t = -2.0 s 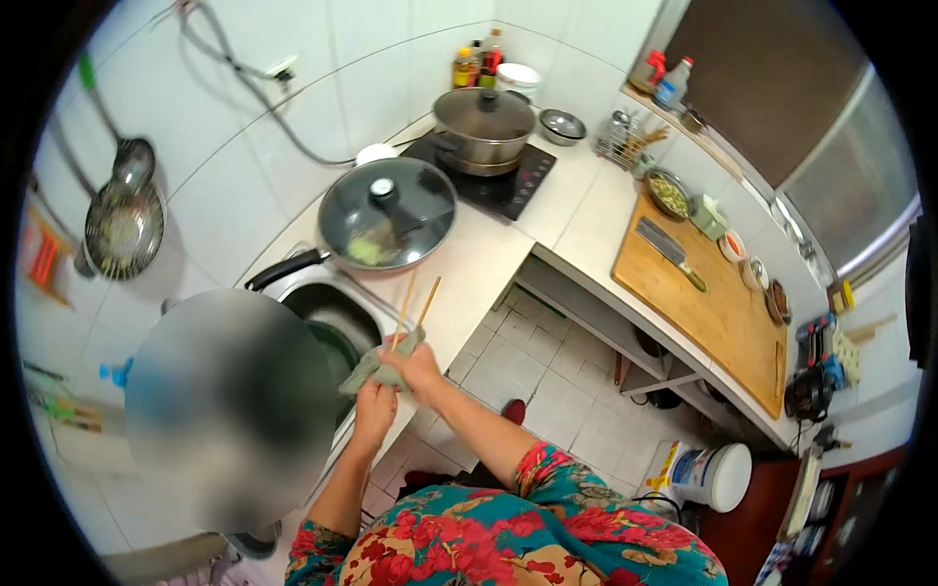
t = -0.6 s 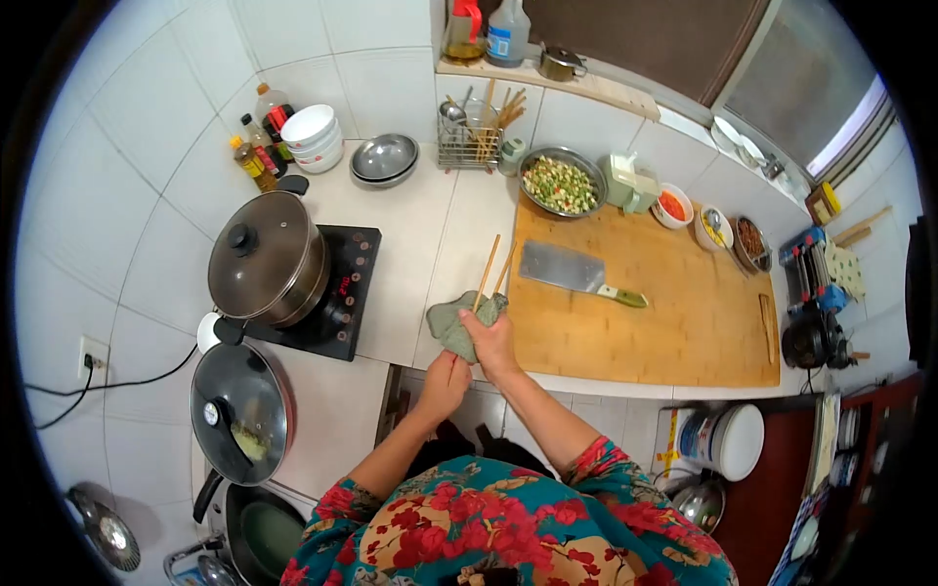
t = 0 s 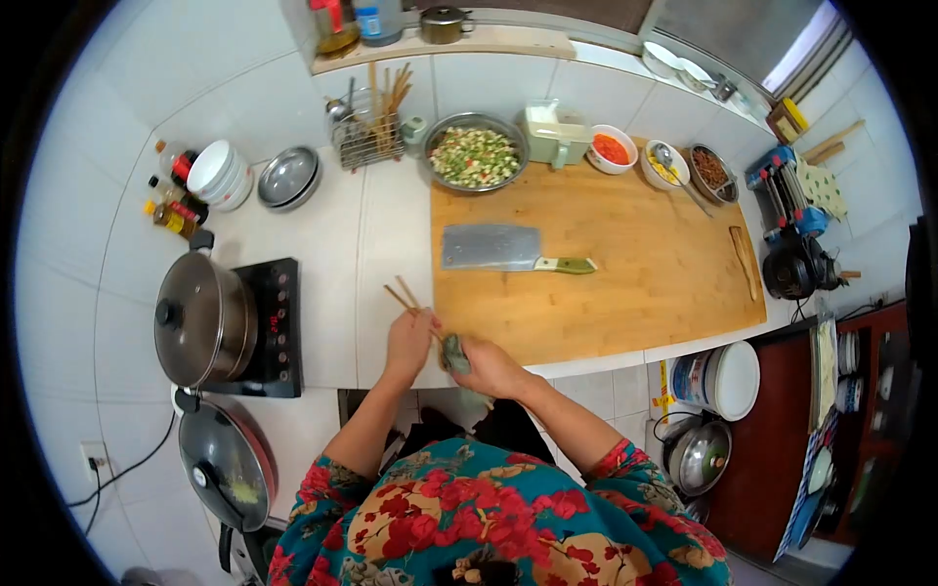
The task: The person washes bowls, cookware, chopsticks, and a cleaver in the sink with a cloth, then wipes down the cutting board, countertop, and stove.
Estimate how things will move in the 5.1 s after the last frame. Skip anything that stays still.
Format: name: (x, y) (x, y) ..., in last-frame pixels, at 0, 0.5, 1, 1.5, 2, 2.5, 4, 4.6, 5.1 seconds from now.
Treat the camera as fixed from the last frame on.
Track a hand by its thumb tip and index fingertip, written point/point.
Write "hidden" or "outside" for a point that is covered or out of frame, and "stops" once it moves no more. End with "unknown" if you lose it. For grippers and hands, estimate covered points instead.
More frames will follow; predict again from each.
grey-green dishcloth: (459, 362) (592, 297) (608, 242) (613, 229) (649, 302) (596, 274) (696, 240) (706, 228) (696, 246)
pair of wooden chopsticks: (425, 319) (535, 293) (576, 227) (584, 213) (623, 267) (573, 240) (512, 271) (515, 269) (537, 267)
long metal spoon: (676, 173) (676, 173) (676, 173) (676, 173) (676, 173) (676, 173) (690, 168) (730, 193) (721, 189)
left hand: (431, 309)/(438, 324) (510, 243)/(510, 263) (560, 241)/(561, 246) (519, 279)/(521, 281) (564, 289)/(564, 290) (564, 282)/(564, 276) (510, 311)/(510, 326) (511, 314)/(515, 327) (538, 299)/(538, 311)
right hand: (454, 365)/(452, 343) (584, 297)/(584, 289) (610, 248)/(613, 243) (622, 236)/(624, 234) (642, 303)/(644, 297) (601, 250)/(590, 251) (712, 223)/(707, 224) (727, 221)/(719, 220) (710, 225)/(701, 230)

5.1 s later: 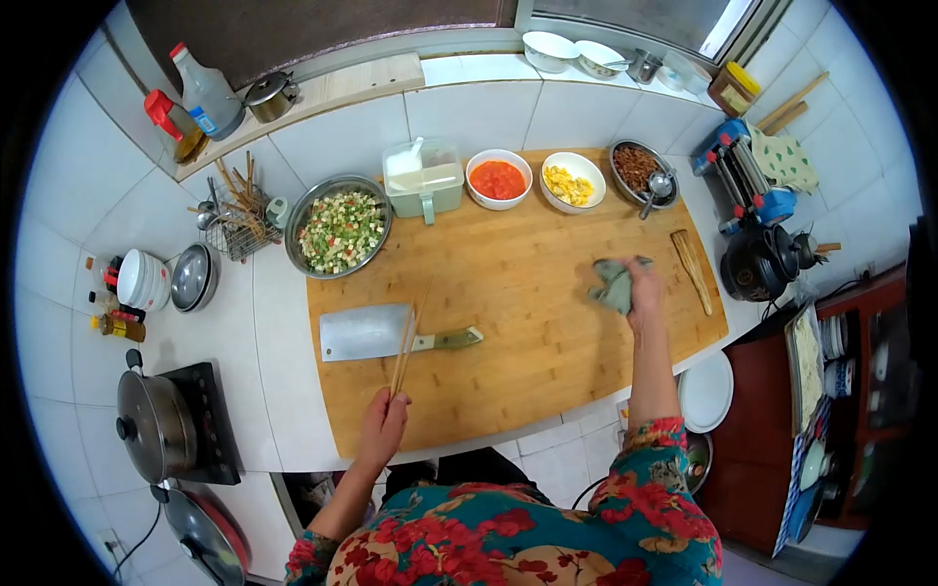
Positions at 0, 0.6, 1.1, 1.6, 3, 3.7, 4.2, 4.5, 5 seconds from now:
grey-green dishcloth: (613, 284) (524, 339) (539, 297) (457, 367) hidden outside outside outside outside
pair of wooden chopsticks: (403, 356) (493, 290) (518, 298) stops
cleaver with green handle: (381, 333) (381, 333) (381, 333) (381, 333) outside outside outside outside outside
left hand: (400, 397)/(406, 406) (468, 379)/(472, 373) (393, 395)/(406, 395) (406, 390)/(420, 388) outside outside outside outside outside
right hand: (630, 255)/(618, 262) (491, 326)/(498, 328) (518, 299)/(528, 283) (446, 373)/(449, 354) outside outside outside outside outside

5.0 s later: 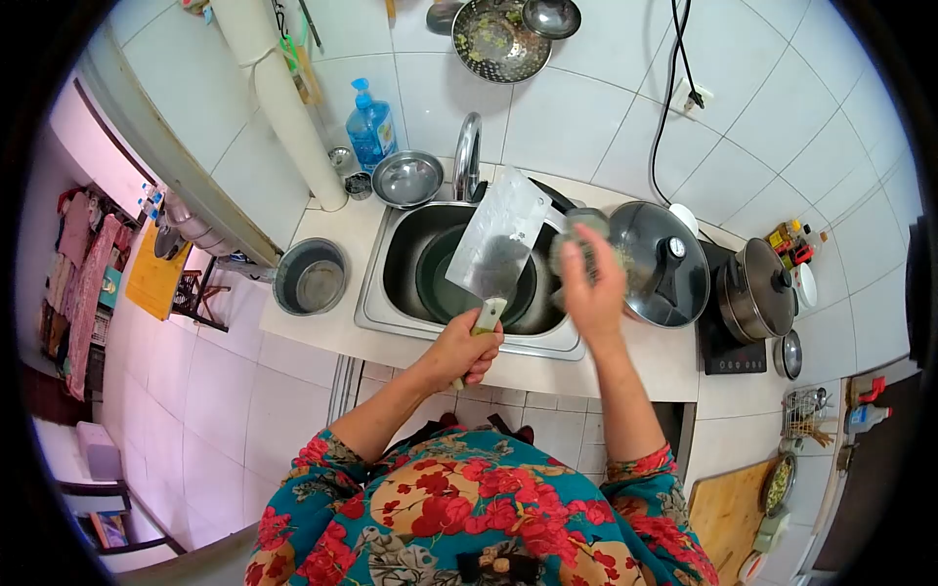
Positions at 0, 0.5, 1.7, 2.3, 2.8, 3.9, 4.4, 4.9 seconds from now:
grey-green dishcloth: (575, 246) (532, 198) (559, 261) (699, 561) (735, 493) (732, 517) (697, 532) (709, 484)
cleaver with green handle: (498, 245) (496, 274) (502, 312) (666, 387) (744, 446) (758, 461) (742, 515) (734, 521)
left hand: (502, 342)/(499, 336) (500, 371)/(493, 363) (427, 331)/(427, 317) (621, 399)/(620, 391) (723, 450)/(724, 445) (750, 447)/(752, 439) (740, 497)/(744, 489) (732, 505)/(736, 497)
right hand: (568, 250)/(575, 231) (533, 212)/(537, 187) (569, 290)/(572, 254) (711, 573)/(713, 554) (723, 493)/(735, 490) (730, 523)/(741, 520) (684, 542)/(697, 538) (692, 495)/(701, 490)

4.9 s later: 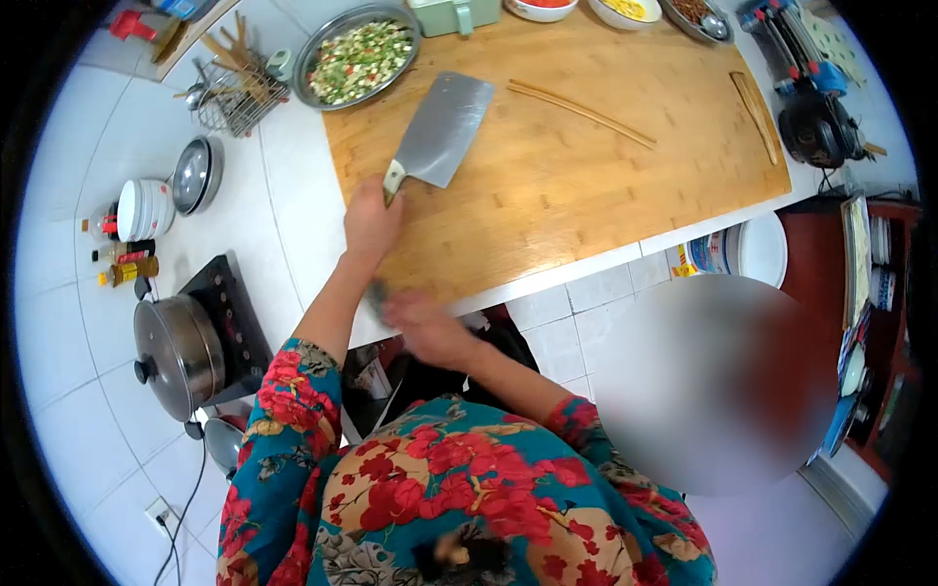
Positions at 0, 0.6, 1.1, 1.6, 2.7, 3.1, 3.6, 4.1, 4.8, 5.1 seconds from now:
grey-green dishcloth: (380, 300) (702, 237) (432, 316) (316, 205) (207, 238) (279, 368) (244, 176) (303, 414) (327, 433) (273, 413)
cleaver with green handle: (438, 135) (461, 121) (470, 115) stops
left hand: (402, 193)/(387, 185) (441, 181)/(424, 172) (347, 287)/(336, 276) (315, 415)/(310, 409) (287, 378)/(285, 373) (287, 387)/(286, 382) (300, 406)/(298, 400) (330, 460)/(327, 455) (376, 504)/(374, 499) (413, 523)/(410, 520)
right hand: (404, 332)/(391, 315) (687, 245)/(697, 229) (435, 347)/(425, 327) (323, 239)/(321, 210) (235, 252)/(216, 241) (307, 366)/(293, 372) (268, 181)/(253, 175) (317, 389)/(302, 404) (329, 416)/(314, 425) (303, 429)/(282, 414)

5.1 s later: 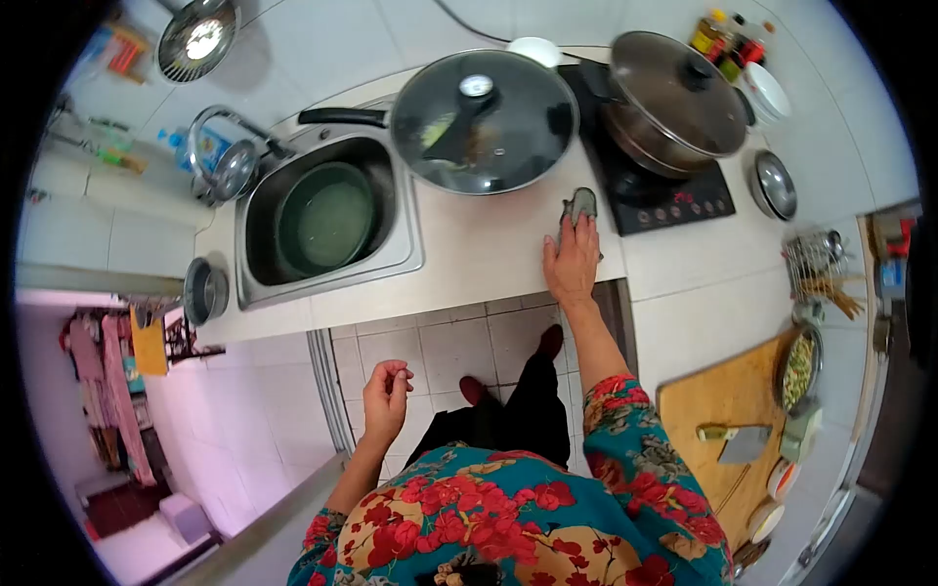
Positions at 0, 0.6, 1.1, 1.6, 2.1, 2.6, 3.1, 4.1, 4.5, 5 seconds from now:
grey-green dishcloth: (580, 211) (424, 284) (499, 287) (563, 217) (545, 212) (443, 225) (442, 238) stops
steel pot with glass lid and two black handles: (674, 103) (674, 103) (674, 103) (674, 103) (674, 103) (674, 103) (674, 103) (674, 103) (672, 101) (708, 154)
left hand: (402, 372)/(404, 365) (374, 398)/(376, 393) (413, 328)/(416, 321) (525, 249)/(527, 243) (531, 261)/(547, 238) (448, 255)/(455, 227) (469, 224)/(472, 216) (579, 65)/(572, 68) (585, 64)/(586, 89) (623, 103)/(619, 128)
right hand: (548, 241)/(570, 217) (433, 315)/(423, 304) (509, 267)/(498, 264) (602, 251)/(593, 240) (637, 268)/(629, 263) (711, 238)/(698, 240) (775, 157)/(768, 153) (758, 174)/(754, 166) (739, 96)/(738, 121) (777, 155)/(770, 179)

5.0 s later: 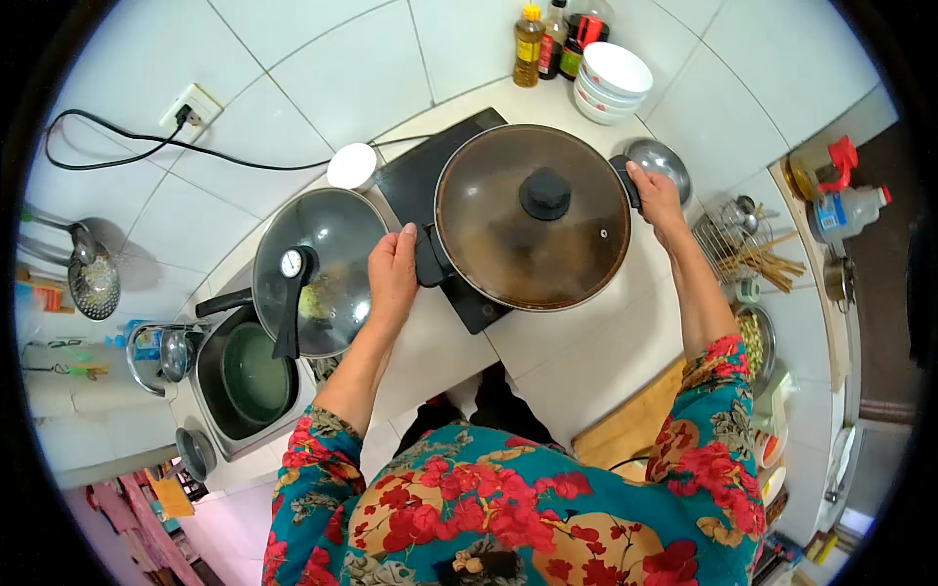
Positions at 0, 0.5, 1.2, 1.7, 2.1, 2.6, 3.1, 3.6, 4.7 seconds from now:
grey-green dishcloth: (324, 369) (324, 369) (324, 369) (324, 369) (349, 369) (339, 367) (334, 378) (340, 367) (348, 351)
steel pot with glass lid and two black handles: (532, 217) (634, 321) (617, 341) (630, 325) stops
small white bowl: (353, 167) (353, 167) (353, 167) (353, 167) (353, 167) (353, 167) (362, 161) (270, 135) (712, 487)
left hand: (407, 228)/(414, 254) (526, 307)/(516, 328) (531, 326)/(518, 335) (373, 390)/(365, 371) (358, 401)/(355, 383) (356, 375)/(345, 361) (360, 376)/(346, 360) (357, 375)/(345, 362) (354, 360)/(345, 347)
right hand: (630, 164)/(630, 193) (733, 295)/(722, 320) (708, 324)/(699, 343) (751, 352)/(745, 346) (588, 319)/(578, 304) (373, 154)/(384, 163) (383, 147)/(393, 149) (310, 104)/(321, 103) (714, 506)/(711, 501)

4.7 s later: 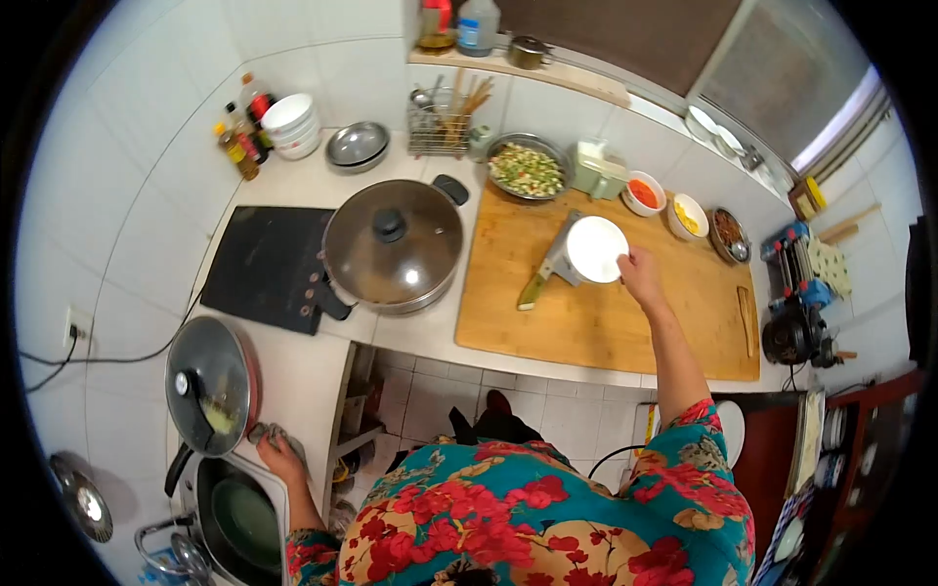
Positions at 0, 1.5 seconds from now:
grey-green dishcloth: (274, 438) (362, 397)
small white bowl: (595, 249) (687, 241)
left hand: (276, 435)/(265, 433) (333, 382)/(346, 367)
right hand: (620, 258)/(617, 261) (583, 267)/(578, 280)

